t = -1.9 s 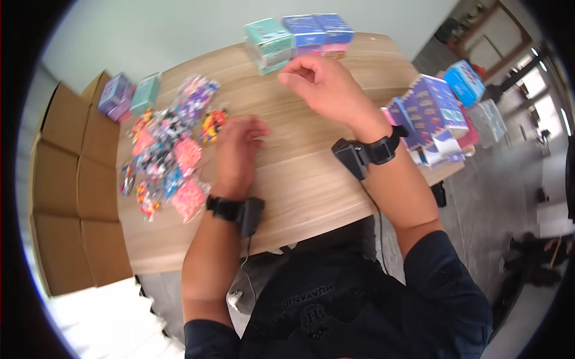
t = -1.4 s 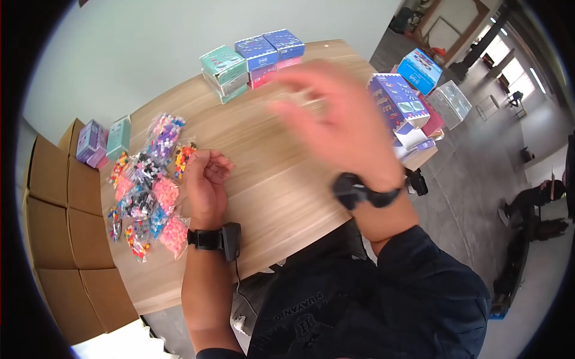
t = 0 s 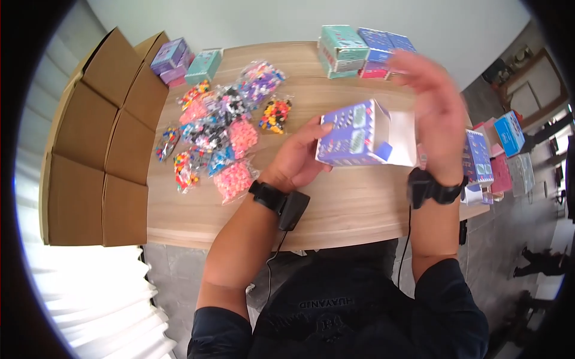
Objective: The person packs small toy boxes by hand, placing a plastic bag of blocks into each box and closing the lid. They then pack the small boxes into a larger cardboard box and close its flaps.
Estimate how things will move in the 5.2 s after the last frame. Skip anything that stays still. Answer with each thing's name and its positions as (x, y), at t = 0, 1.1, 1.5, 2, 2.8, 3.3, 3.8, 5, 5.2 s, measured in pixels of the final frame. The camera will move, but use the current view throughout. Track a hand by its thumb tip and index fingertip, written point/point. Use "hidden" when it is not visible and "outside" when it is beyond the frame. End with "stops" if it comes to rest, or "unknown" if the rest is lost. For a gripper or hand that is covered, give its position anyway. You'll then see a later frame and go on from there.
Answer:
purple toy box: (355, 135) (321, 91) (317, 90) (329, 103) (334, 110) (336, 108) (332, 104) (337, 107) (335, 107)
bag of yellow, red and black blocks: (276, 114) (342, 127) (394, 82) (389, 88) (387, 91) (372, 106) hidden hidden hidden
left hand: (328, 124)/(344, 115) (291, 101)/(307, 96) (297, 99)/(290, 85) (310, 105)/(298, 84) (317, 109)/(307, 88) (319, 109)/(309, 88) (311, 106)/(306, 88) (317, 109)/(311, 94) (317, 110)/(311, 94)
right hand: (417, 106)/(406, 63) (349, 137)/(342, 115) (414, 89)/(408, 78) (400, 88)/(403, 69) (400, 89)/(407, 78) (376, 101)/(375, 91) (377, 105)/(389, 71) (372, 105)/(373, 78) (366, 109)/(364, 91)

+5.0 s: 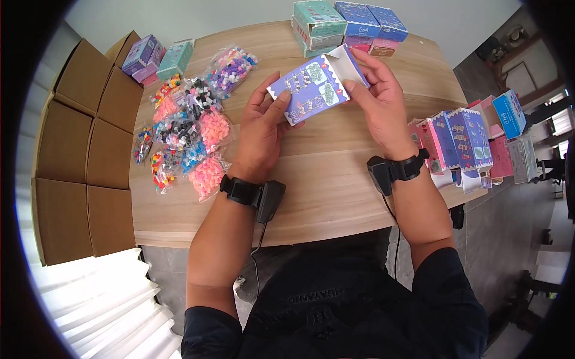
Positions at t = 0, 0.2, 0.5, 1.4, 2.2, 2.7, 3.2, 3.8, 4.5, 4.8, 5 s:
purple toy box: (311, 88) (309, 89) (311, 87) (303, 95) (396, 13) stops
grey toy box: (524, 159) (524, 159) (524, 159) (524, 159) (524, 159) (524, 159) (524, 159) (528, 166) (535, 177) (302, 153) (282, 102)
bag of purple and white blocks: (230, 74) (230, 74) (230, 74) (230, 74) (230, 74) (230, 74) (231, 80) (316, 88) stops
left hand: (286, 93)/(281, 77) (286, 93)/(281, 76) (289, 95)/(282, 77) (272, 88)/(267, 84) (265, 89)/(275, 81) (288, 100)/(292, 105) (262, 99)/(269, 111) (267, 96)/(271, 108) (272, 94)/(289, 105) (278, 106)/(307, 96) (257, 86)/(276, 75)
right hand: (348, 83)/(349, 53) (342, 88)/(338, 68) (349, 79)/(343, 64) (331, 100)/(339, 100) (404, 15)/(402, 22) (330, 23)/(330, 24) (242, 87)/(218, 77) (505, 146)/(527, 111) (521, 219)/(569, 166) (327, 183)/(296, 111) (315, 119)/(320, 54)

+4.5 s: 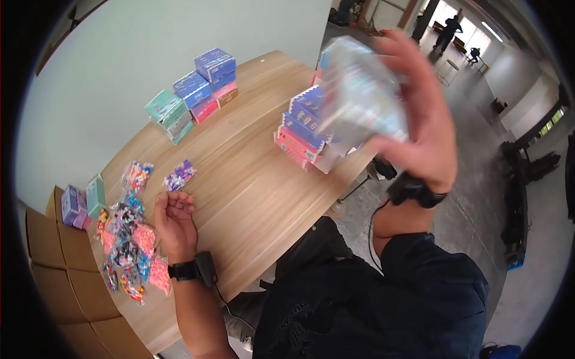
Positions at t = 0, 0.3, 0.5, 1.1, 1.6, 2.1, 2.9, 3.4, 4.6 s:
grey toy box: (361, 94) (196, 222) (170, 193) (177, 174) (178, 174) (174, 174) (180, 171) (184, 167) (147, 183)
left hand: (158, 194)/(172, 194) (160, 202)/(178, 181) (145, 195)/(154, 179) (165, 187)/(165, 181) (164, 189)/(166, 180) (161, 190)/(161, 178) (173, 187)/(169, 177) (166, 190)/(165, 172) (133, 204)/(137, 190)
right hand: (368, 143)/(389, 43) (211, 234)/(155, 205) (182, 196)/(159, 152) (189, 153)/(183, 142) (198, 147)/(191, 127) (192, 146)/(187, 135) (188, 152)/(185, 144) (194, 146)/(192, 145) (191, 154)/(191, 149)

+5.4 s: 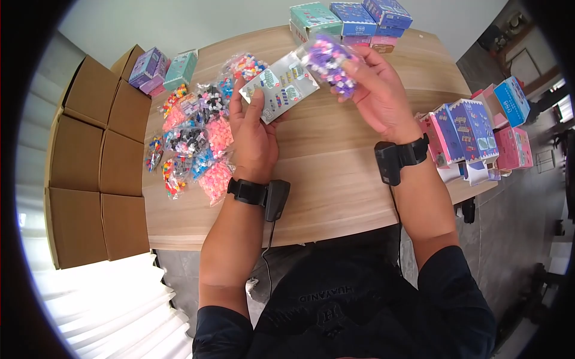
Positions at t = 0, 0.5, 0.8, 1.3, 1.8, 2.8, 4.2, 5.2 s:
grey toy box: (279, 86) (283, 90) (288, 91) (288, 92) (293, 93) (295, 93) (293, 88) (295, 82)
bag of purple and white blocks: (330, 64) (345, 68) (345, 73) (351, 77) (340, 76) (336, 92) hidden hidden
left hand: (256, 91)/(247, 76) (260, 92)/(257, 76) (264, 93)/(262, 77) (263, 92)/(256, 75) (270, 94)/(264, 76) (270, 93)/(265, 78) (268, 93)/(262, 76) (267, 94)/(273, 82)
right hand: (353, 62)/(343, 53) (356, 58)/(352, 56) (355, 62)/(354, 58) (360, 62)/(357, 62) (348, 60)/(355, 60) (334, 80)/(331, 77) (330, 76)/(323, 65) (323, 92)/(331, 88)

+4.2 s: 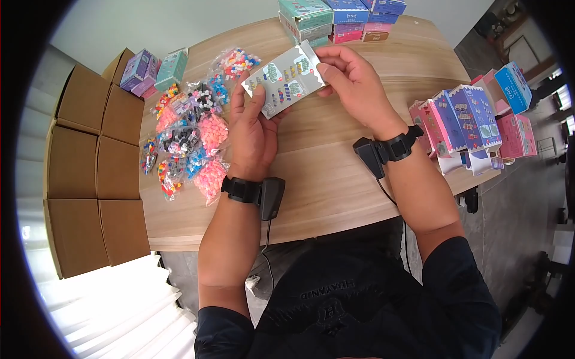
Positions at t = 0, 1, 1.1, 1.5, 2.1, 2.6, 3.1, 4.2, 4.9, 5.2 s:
grey toy box: (284, 80) (286, 74) (288, 68) outside outside stops
bright blue toy box: (514, 88) (514, 88) (514, 88) (514, 88) (514, 88) (514, 88) (522, 86) (299, 79) (306, 96) (301, 115)
left hand: (257, 87)/(251, 70) (256, 87)/(263, 75) (245, 86)/(262, 76) (248, 88)/(268, 79) (263, 91)/(280, 87) (267, 92)/(280, 90) (267, 92)/(283, 89) (273, 87)/(268, 77) (254, 92)/(276, 84) (253, 100)/(288, 89)
right hand: (321, 66)/(313, 54) (315, 82)/(323, 78) (320, 74)/(327, 72) (358, 5)/(354, 6) (310, 54)/(302, 49) unknown

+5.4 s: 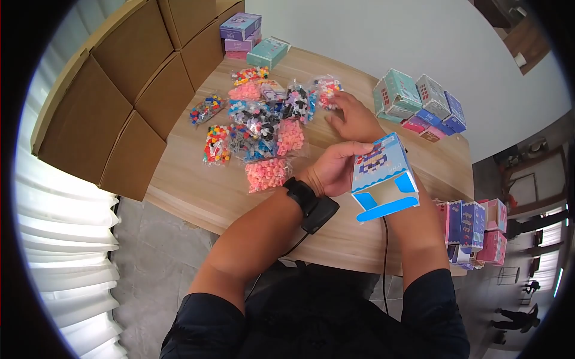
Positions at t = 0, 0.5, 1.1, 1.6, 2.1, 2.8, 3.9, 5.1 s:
bright blue toy box: (384, 175) (376, 155) (349, 132) (353, 133) (354, 134) (356, 133) (352, 120) (370, 131)
bag of pink and multicolored blocks: (328, 92) (352, 124) (379, 168) (382, 171) (377, 169) (362, 183) (370, 159) (416, 147)
left hand: (368, 144)/(389, 151) (356, 128)/(375, 131) (343, 119)/(360, 126) (346, 124)/(363, 123) (343, 121)/(357, 123) (342, 122)/(359, 128) (337, 117)/(348, 117) (356, 126)/(361, 124)
right hand: (331, 119)/(330, 100) (391, 168)/(395, 157) (391, 164)/(399, 161) (410, 155)/(403, 151) (406, 159)/(404, 155) (388, 178)/(386, 169) (393, 174)/(386, 155) (428, 159)/(429, 145)

